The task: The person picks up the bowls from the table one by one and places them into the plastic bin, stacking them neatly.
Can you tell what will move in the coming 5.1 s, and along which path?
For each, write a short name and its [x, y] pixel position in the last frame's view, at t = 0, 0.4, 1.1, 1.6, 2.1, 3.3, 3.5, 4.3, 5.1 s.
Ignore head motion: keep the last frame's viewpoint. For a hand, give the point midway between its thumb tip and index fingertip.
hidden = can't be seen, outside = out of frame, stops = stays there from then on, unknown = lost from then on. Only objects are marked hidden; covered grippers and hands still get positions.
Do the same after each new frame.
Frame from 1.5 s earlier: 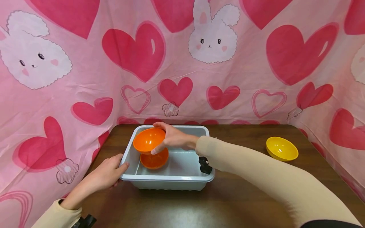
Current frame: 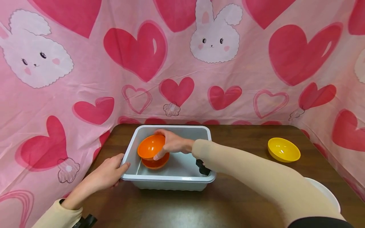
orange plastic bowl: [152, 147] [152, 149] [153, 152] stops
right hand: [152, 146] [153, 148] [154, 151] [154, 153] [155, 155] [156, 155] [155, 155] [152, 156] [153, 158]

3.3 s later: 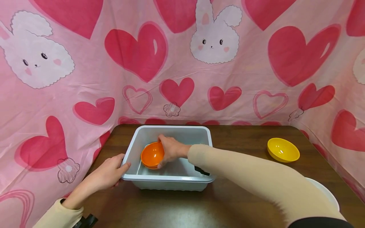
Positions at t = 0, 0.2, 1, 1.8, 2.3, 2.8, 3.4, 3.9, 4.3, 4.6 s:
right hand: [156, 155] [156, 155] [153, 156] [153, 158] [153, 151] [153, 146] [173, 154] [190, 163] [202, 167] [213, 170]

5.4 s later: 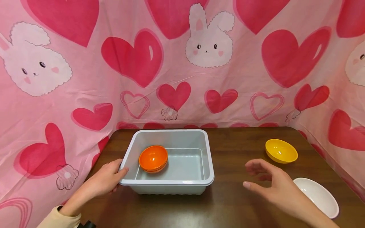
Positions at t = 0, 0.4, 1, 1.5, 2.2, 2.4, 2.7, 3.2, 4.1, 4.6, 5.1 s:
white plastic bowl: [317, 197] [317, 197] [317, 197] [317, 197] [317, 197] [317, 197] [312, 194] [309, 193] [308, 192] [309, 190] [311, 191]
right hand: [246, 178] [258, 179] [281, 181] [303, 185] [321, 196] [321, 198] [320, 199] [317, 196] [315, 194] [317, 190] [318, 190]

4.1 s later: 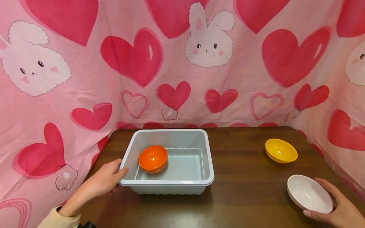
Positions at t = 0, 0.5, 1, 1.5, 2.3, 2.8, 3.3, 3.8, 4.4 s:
white plastic bowl: [310, 194] [310, 194] [311, 194] [310, 191] [304, 186] [302, 182] [293, 178] [287, 173] [271, 165]
right hand: [315, 194] [316, 189] [317, 190] [316, 186] [314, 185] [308, 180] [301, 178] [295, 174] [279, 165]

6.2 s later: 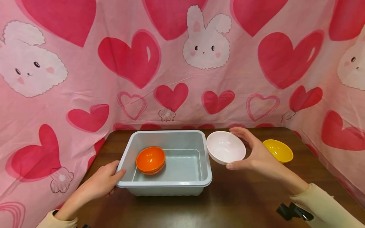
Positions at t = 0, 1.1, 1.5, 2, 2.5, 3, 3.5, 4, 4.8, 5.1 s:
white plastic bowl: [226, 148] [197, 140] [185, 138] [175, 137] [162, 138] [152, 140] [148, 146] [148, 148] [149, 153] [149, 154]
right hand: [229, 147] [200, 139] [187, 137] [177, 135] [163, 136] [153, 139] [148, 145] [147, 148] [149, 153] [149, 154]

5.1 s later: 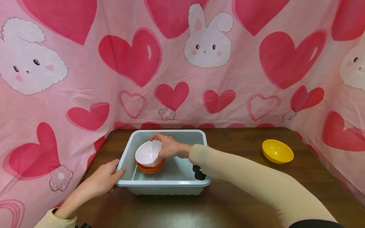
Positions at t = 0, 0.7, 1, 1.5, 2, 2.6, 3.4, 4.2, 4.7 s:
right hand: [149, 153] [149, 155] [149, 156] [149, 157] [149, 159] [149, 160] [149, 159] [146, 151] [163, 155]

